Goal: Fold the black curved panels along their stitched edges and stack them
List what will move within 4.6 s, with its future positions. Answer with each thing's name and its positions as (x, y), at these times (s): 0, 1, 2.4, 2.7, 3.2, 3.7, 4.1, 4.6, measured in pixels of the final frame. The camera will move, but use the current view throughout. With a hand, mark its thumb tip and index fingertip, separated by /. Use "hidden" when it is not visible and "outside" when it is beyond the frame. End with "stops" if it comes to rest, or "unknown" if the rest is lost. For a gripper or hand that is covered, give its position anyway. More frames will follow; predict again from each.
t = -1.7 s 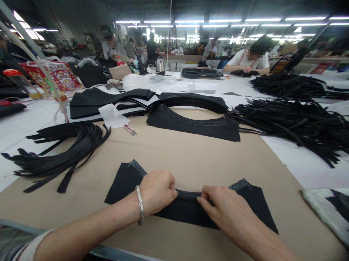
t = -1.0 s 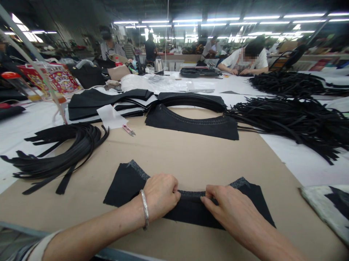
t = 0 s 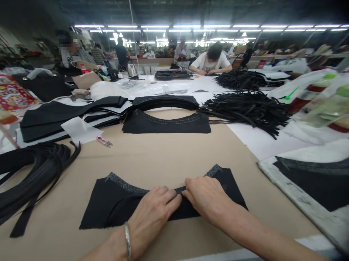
black curved fabric panel: (169, 205) (165, 208) (160, 204) (160, 204) (159, 205) stops
left hand: (170, 201)/(179, 200) (172, 205)/(192, 192) (181, 200)/(200, 190) (183, 200)/(200, 190) (186, 201)/(201, 191) (185, 202)/(202, 191) stops
right hand: (185, 191)/(190, 195) (211, 182)/(216, 174) (224, 176)/(222, 172) (224, 177)/(223, 172) (222, 168)/(223, 172) (219, 169)/(220, 172) (221, 168)/(222, 172) (219, 169)/(217, 169)

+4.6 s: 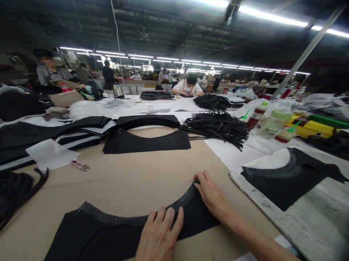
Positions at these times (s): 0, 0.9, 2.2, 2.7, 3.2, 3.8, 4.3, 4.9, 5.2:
black curved fabric panel: (139, 235) (148, 236) (151, 235) (152, 234) (152, 235) (150, 233) (145, 235) stops
thin black curved strip: (143, 223) (150, 222) (151, 223) (152, 222) (152, 224) (151, 222) (148, 224) stops
left hand: (167, 227)/(182, 208) (169, 229)/(176, 210) (103, 224)/(104, 228) (104, 223)/(103, 226) (104, 222)/(100, 223) (88, 216)/(92, 212) (88, 213)/(90, 208) (85, 213)/(89, 205) (83, 214)/(88, 211)
right hand: (198, 183)/(196, 183) (196, 196)/(187, 189) (147, 232)/(132, 231) (151, 233)/(133, 231) (135, 239)/(115, 229) (133, 241)/(114, 229) (133, 236)/(114, 228) stops

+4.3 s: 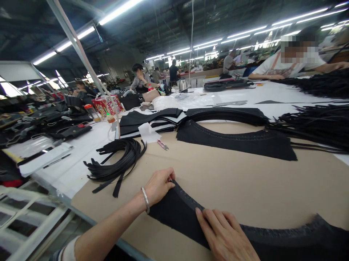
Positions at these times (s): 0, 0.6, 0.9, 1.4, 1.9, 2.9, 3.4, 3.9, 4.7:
black curved fabric panel: (232, 241) (233, 239) (234, 239) (229, 237) (224, 237) (220, 235) (218, 234) (222, 235) (219, 232)
thin black curved strip: (234, 231) (236, 231) (236, 232) (232, 230) (225, 229) (222, 229) (220, 227) (223, 228) (221, 226)
left hand: (173, 185)/(174, 181) (171, 183)/(173, 179) (171, 183)/(174, 183) (165, 195)/(176, 190) (167, 186)/(175, 179) (165, 183)/(172, 188) (159, 190)/(172, 190) (158, 195)/(171, 191) (157, 197)/(171, 189)
right hand: (216, 230)/(198, 211) (216, 229)/(197, 211) (215, 229)/(197, 210) (198, 218)/(181, 198) (182, 201)/(175, 196) (182, 199)/(174, 196) (184, 203)/(174, 194) (180, 198)/(169, 187) (176, 195)/(165, 183)

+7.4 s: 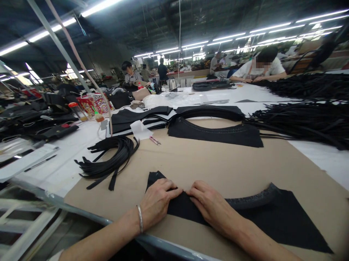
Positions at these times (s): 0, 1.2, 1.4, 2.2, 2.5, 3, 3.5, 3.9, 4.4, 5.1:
black curved fabric panel: (215, 215) (214, 217) (213, 218) (216, 219) (215, 217) (218, 219) (221, 221) (223, 222) (214, 225) (216, 225)
thin black curved strip: (217, 205) (212, 207) (210, 208) (215, 209) (214, 209) (217, 208) (221, 211) (222, 212) (215, 213) (216, 214)
left hand: (172, 195)/(185, 192) (190, 201)/(200, 203) (190, 205)/(202, 202) (192, 209)/(208, 202) (200, 208)/(207, 203) (210, 210)/(221, 206) (211, 214)/(222, 209) (209, 222)/(222, 210) (205, 210)/(215, 210) (209, 225)/(222, 214)
right hand: (193, 197)/(186, 200) (210, 207)/(207, 204) (214, 208)/(212, 207) (221, 211)/(215, 211) (223, 215)/(218, 206) (226, 213)/(224, 207) (232, 210)/(231, 216) (234, 214)/(231, 221) (227, 218)/(224, 217) (239, 220)/(235, 222)

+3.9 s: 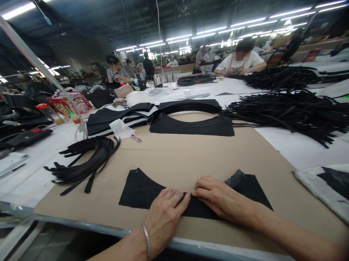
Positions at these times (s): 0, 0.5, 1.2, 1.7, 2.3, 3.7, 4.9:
black curved fabric panel: (191, 205) (182, 210) (184, 209) (185, 210) (181, 211) (180, 210) (178, 208)
thin black curved strip: (191, 196) (184, 199) (185, 200) hidden hidden hidden hidden
left hand: (180, 207)/(191, 195) (175, 198)/(184, 197) (178, 210)/(191, 198) (179, 210)/(195, 201) (178, 208)/(196, 204) (195, 214)/(211, 205) (207, 215)/(224, 210)
right hand: (199, 197)/(197, 204) (194, 201)/(191, 201) (203, 202)/(200, 204) (209, 204)/(207, 209) (208, 210)/(205, 208) (223, 211)/(218, 214) (240, 214)/(237, 218)

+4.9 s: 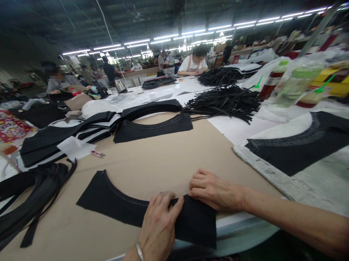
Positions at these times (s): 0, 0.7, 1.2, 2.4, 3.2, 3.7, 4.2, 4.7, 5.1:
black curved fabric panel: (143, 214) (143, 215) (140, 215) (141, 213) (140, 211) (140, 213) (141, 214) (146, 212) (152, 215)
left hand: (171, 209)/(185, 198) (181, 209)/(193, 194) (182, 210)/(195, 194) (188, 203)/(204, 189) (194, 202)/(204, 188) (182, 192)/(194, 184) (182, 210)/(195, 194) (185, 217)/(194, 200) (147, 208)/(160, 198)
right hand: (196, 196)/(195, 200) (202, 194)/(197, 197) (213, 191)/(201, 192) (220, 199)/(207, 193) (220, 201)/(205, 193) (222, 199)/(210, 195) (215, 199)/(197, 191) (214, 199)/(193, 194) (202, 197)/(189, 190)

